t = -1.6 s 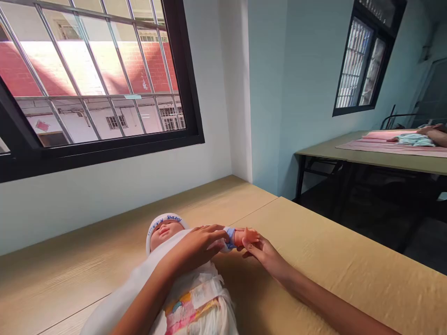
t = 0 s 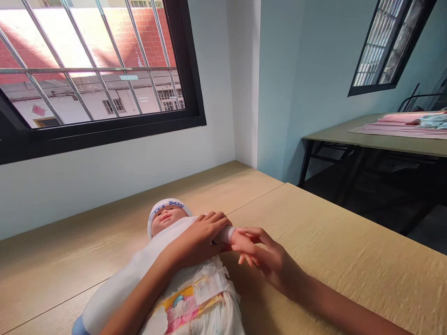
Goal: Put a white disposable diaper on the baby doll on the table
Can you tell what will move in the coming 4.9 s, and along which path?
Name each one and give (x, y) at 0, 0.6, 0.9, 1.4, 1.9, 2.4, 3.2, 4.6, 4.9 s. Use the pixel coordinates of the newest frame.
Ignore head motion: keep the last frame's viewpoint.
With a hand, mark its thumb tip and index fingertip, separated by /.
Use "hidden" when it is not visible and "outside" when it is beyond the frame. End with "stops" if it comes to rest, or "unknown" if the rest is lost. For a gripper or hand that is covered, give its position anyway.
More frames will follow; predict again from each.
left hand: (232, 248)/(231, 239) (228, 249)/(229, 241) (233, 247)/(231, 238) (232, 247)/(230, 239) (233, 244)/(231, 237) (233, 244)/(230, 237) (231, 248)/(232, 239) (217, 232)/(219, 227) (212, 232)/(218, 229)
right hand: (252, 256)/(233, 250) (249, 228)/(248, 235) (253, 225)/(246, 240) (245, 237)/(242, 229) (246, 243)/(243, 233) (247, 238)/(245, 234) (248, 246)/(255, 247) (248, 234)/(252, 232) (250, 232)/(250, 231)

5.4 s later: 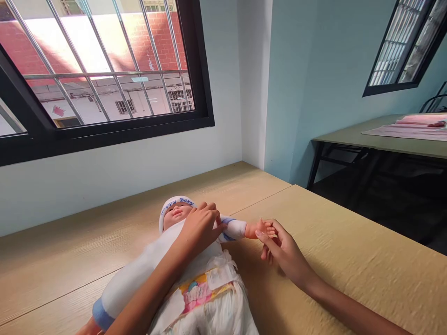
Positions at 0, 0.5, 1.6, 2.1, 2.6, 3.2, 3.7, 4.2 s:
left hand: (223, 225)/(219, 230) (221, 226)/(223, 231) (236, 227)/(233, 231) (231, 228)/(229, 231) (233, 224)/(237, 225) (238, 240)/(243, 236) (237, 238)/(244, 237) (236, 231)/(239, 231)
right hand: (257, 231)/(257, 231) (257, 232)/(257, 230) (239, 238)/(237, 236) (248, 232)/(246, 235) (260, 238)/(260, 242) (252, 239)/(257, 250) (247, 241)/(250, 245) (264, 246)/(268, 249)

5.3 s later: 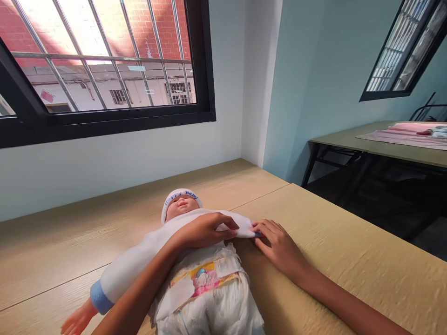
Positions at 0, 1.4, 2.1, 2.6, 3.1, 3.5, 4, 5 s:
left hand: (236, 235)/(240, 232) (237, 237)/(240, 236) (237, 238)/(241, 235) (238, 237)/(240, 236) (239, 236)/(241, 235) (238, 237)/(240, 236) (239, 244)/(244, 230) (227, 233)/(237, 225)
right hand: (260, 238)/(252, 235) (253, 236)/(245, 234) (257, 228)/(248, 219) (256, 231)/(248, 223) (255, 230)/(250, 225) (256, 231)/(251, 229) stops

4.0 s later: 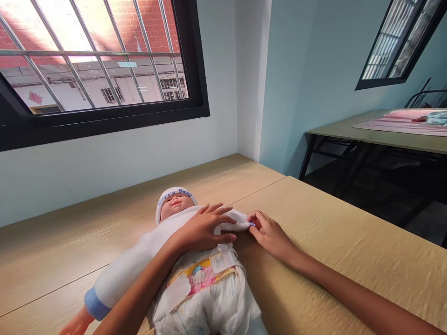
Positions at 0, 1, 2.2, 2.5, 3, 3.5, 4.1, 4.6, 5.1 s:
left hand: (234, 240)/(239, 225) (222, 229)/(232, 221) (230, 229)/(236, 234) (232, 231)/(236, 240) (232, 231)/(239, 230) (233, 228)/(236, 236) (234, 230)/(237, 235) stops
right hand: (253, 227)/(249, 225) (251, 229)/(246, 227) (241, 241)/(240, 232) (245, 240)/(243, 237) (241, 234)/(241, 227) (240, 234)/(245, 241) (240, 236)/(252, 248) (239, 235)/(248, 234) (238, 235)/(247, 234)

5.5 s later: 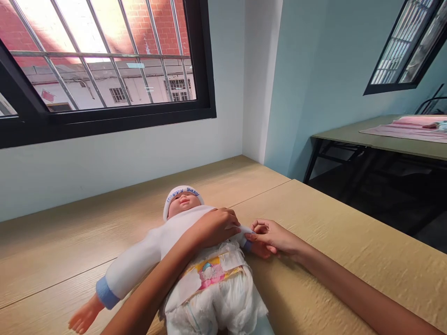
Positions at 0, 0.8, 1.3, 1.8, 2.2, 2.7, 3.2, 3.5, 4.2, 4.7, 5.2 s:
baby doll in white outfit and cap: (198, 245) (203, 247) (200, 252) (200, 252) (195, 257) stops
white disposable diaper with colorful print: (214, 284) (214, 284) (214, 284) (214, 284) (207, 290) (215, 283) (214, 286) (214, 286) (216, 281) (214, 292) (212, 289)
left hand: (239, 233)/(242, 234) (227, 223)/(227, 226) (189, 299)/(195, 289) (163, 305)/(167, 305) (168, 303)/(171, 305) (190, 277)/(194, 284) (191, 280)/(199, 280) (194, 283)/(200, 270) (172, 299)/(168, 282) (184, 299)/(171, 289) (166, 308)/(163, 290)
right hand: (245, 236)/(254, 236) (257, 225)/(265, 227) (260, 229)/(263, 229) (249, 234)/(250, 234) (193, 287)/(189, 294) (223, 264)/(215, 259) (225, 266)/(228, 272) (209, 271)/(208, 280) (223, 247)/(222, 237) (201, 273)/(208, 275) (216, 276)/(220, 258)

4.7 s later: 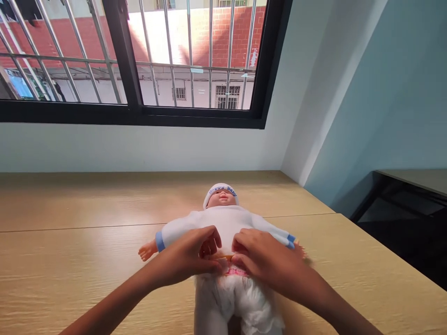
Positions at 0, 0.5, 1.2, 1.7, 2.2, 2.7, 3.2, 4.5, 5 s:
left hand: (226, 269)/(214, 258) (213, 269)/(207, 257) (212, 275)/(205, 263) (211, 266)/(202, 264) (228, 267)/(211, 264) (229, 268)/(224, 256) (230, 267)/(238, 250) (235, 253)/(235, 255) (235, 252)/(232, 255)
right hand: (238, 258)/(243, 261) (251, 265)/(255, 253) (257, 265)/(259, 260) (267, 273)/(267, 257) (262, 267)/(265, 260) (265, 278)/(253, 256) (256, 272)/(256, 263) (250, 259)/(249, 257) (249, 256)/(246, 258)

